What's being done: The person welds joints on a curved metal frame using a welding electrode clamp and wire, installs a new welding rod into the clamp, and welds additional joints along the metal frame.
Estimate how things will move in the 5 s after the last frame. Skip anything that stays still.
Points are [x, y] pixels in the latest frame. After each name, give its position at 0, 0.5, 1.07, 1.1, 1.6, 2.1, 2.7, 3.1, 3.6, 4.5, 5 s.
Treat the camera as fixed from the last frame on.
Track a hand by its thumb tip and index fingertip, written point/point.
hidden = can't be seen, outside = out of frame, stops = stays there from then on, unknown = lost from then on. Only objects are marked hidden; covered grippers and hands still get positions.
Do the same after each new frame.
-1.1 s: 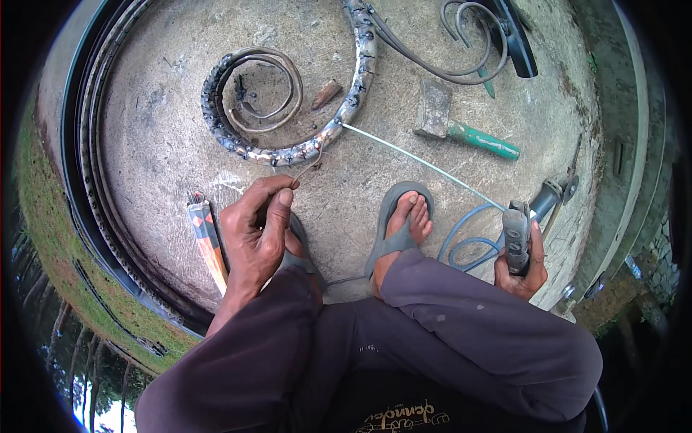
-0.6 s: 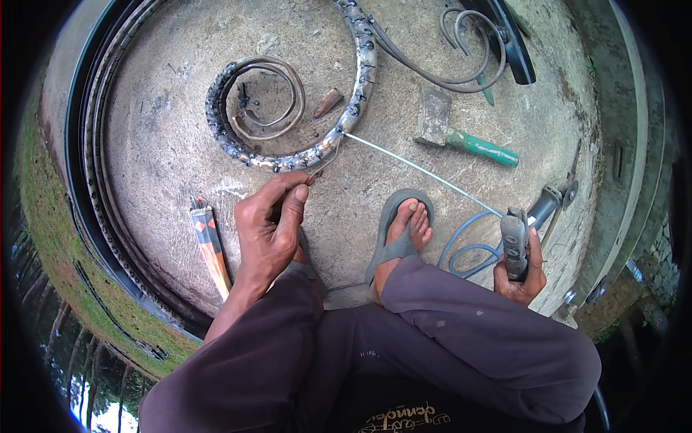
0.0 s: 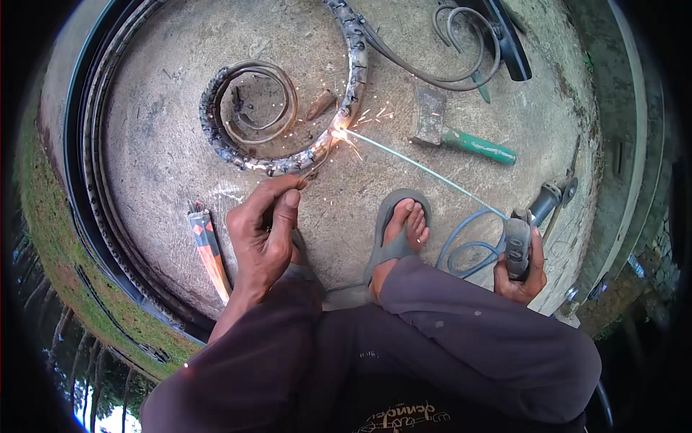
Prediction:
black welding electrode clamp: [518, 247] [529, 231] [526, 225] [526, 224] [529, 211] [523, 203] [518, 204] [513, 203] [510, 203] [533, 185] [522, 174]
pale green welding rod: [428, 170] [448, 135] [446, 128] [446, 127] [447, 112] [443, 109] [441, 112] [434, 115] [433, 117] [460, 69] [449, 63]
thin bent metal wire: [320, 163] [308, 161] [337, 122] [336, 120] [346, 79] [342, 75] [336, 81] [342, 80] [327, 77] [225, 101] [186, 103]
left hand: [294, 193]/[300, 183] [287, 188]/[292, 179] [314, 146]/[320, 138] [313, 143]/[319, 136] [320, 104]/[330, 100] [315, 99]/[324, 96] [314, 101]/[321, 101] [313, 103]/[321, 100] [314, 101]/[322, 98] [212, 136]/[218, 123] [177, 139]/[185, 130]
right hand: [507, 264]/[532, 230] [513, 249]/[544, 217] [512, 245]/[543, 212] [512, 244]/[543, 210] [514, 234]/[547, 200] [512, 226]/[544, 192] [508, 231]/[539, 194] [507, 230]/[535, 193] [504, 231]/[533, 193] [506, 214]/[548, 183] [499, 208]/[542, 173]

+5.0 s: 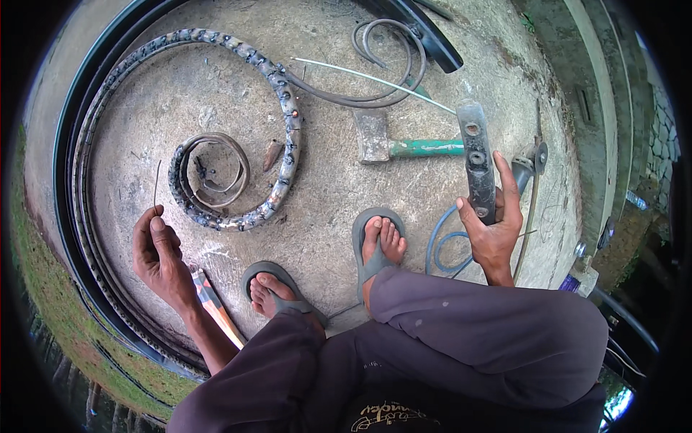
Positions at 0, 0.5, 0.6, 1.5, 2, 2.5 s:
black welding electrode clamp: [477, 162] [489, 185] [487, 188] [451, 168] stops
pale green welding rod: [377, 79] [483, 91] [485, 96] [349, 80] [347, 89] [349, 90]
thin bent metal wire: [156, 183] [145, 191] [142, 194] [152, 209] [145, 213] [145, 214]
left hand: [156, 216]/[161, 206] [146, 220]/[145, 210] [147, 223]/[144, 213] [148, 231]/[132, 221] [147, 234]/[126, 225] [147, 236]/[127, 228]
right hand: [463, 201]/[496, 155] [467, 201]/[482, 175] [466, 203]/[479, 183] [458, 209]/[483, 165] stops

